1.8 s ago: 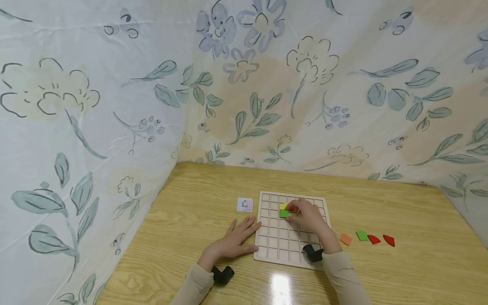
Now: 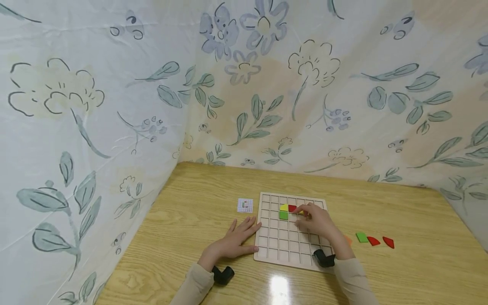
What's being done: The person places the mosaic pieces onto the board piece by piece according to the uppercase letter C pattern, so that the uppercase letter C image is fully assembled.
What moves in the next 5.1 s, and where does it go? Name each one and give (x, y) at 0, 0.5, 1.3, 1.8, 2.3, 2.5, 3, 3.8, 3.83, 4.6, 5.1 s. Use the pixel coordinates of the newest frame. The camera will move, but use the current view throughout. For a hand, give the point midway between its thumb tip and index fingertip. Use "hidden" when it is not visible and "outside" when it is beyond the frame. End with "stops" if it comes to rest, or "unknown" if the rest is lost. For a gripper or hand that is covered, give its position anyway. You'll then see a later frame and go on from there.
green square tile: (361, 237) (361, 237) (361, 237) (361, 237) (361, 237) (361, 238) (361, 237) (348, 231) (347, 231) (320, 224) (304, 223)
right hand: (296, 220) (309, 223) (338, 230) (354, 236) (364, 240) (365, 240) (365, 240) (351, 233) (350, 233) (325, 226) (308, 226)

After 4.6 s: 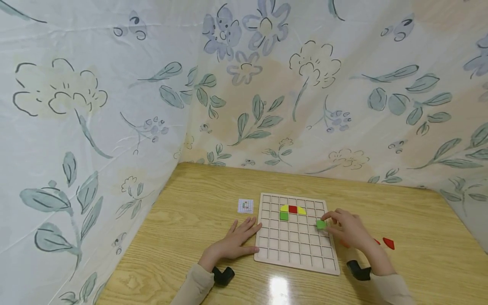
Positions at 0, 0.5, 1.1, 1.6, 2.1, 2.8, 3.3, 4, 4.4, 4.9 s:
green square tile: (321, 225) (305, 223) (292, 223) (286, 224) stops
right hand: (325, 226) (309, 226) (295, 226) (288, 226) (287, 228) (288, 226) (289, 226) (303, 228) (313, 229) (334, 231)

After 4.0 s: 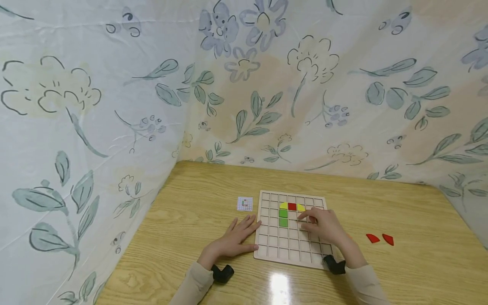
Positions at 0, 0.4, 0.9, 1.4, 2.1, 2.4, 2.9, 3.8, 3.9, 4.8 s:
red quarter-circle tile: (373, 238) (373, 238) (373, 238) (373, 238) (375, 236) (374, 236) (373, 234) (363, 229) (361, 228) (327, 219)
right hand: (302, 224) (313, 225) (334, 226) (355, 229) (377, 238) (377, 239) (375, 237) (365, 232) (363, 231) (330, 221)

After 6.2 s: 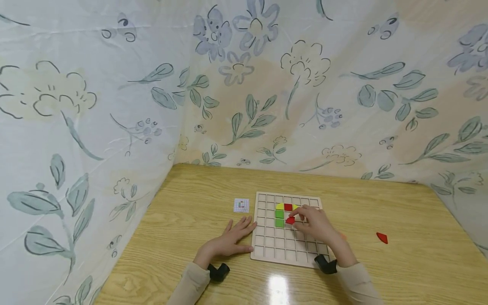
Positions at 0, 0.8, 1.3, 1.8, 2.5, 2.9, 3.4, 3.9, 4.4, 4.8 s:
red quarter-circle tile: (291, 220) (283, 225) (283, 229) (283, 229) (280, 230) stops
right hand: (294, 222) (286, 227) (286, 227) (286, 229) (281, 229) (282, 231) (284, 232) (292, 229) (301, 225) (317, 225)

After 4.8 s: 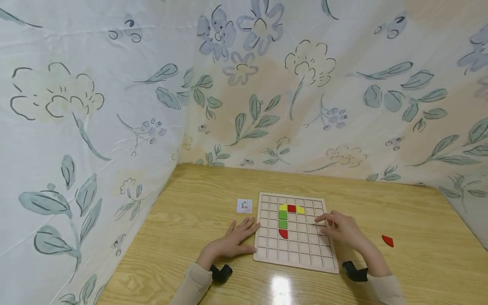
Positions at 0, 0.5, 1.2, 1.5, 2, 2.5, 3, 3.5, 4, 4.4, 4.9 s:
orange square tile: hidden hidden (345, 242) (345, 241) (343, 237) (333, 234) (319, 232) (307, 234) (298, 236) (295, 236) (292, 235)
right hand: (320, 228) (337, 232) (346, 242) (349, 242) (348, 239) (336, 237) (323, 235) (311, 237) (302, 238) (299, 239) (296, 239)

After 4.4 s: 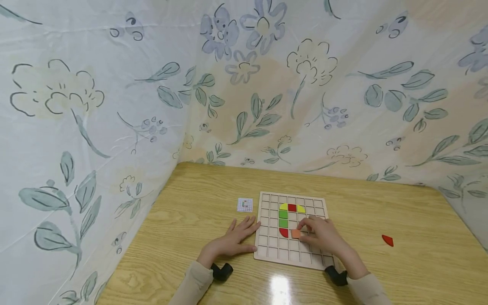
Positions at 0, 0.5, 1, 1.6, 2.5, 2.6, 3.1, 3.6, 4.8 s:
right hand: (301, 236) (298, 236) (299, 235) (310, 233) (345, 230) (349, 231) (369, 232) (383, 235) (393, 241)

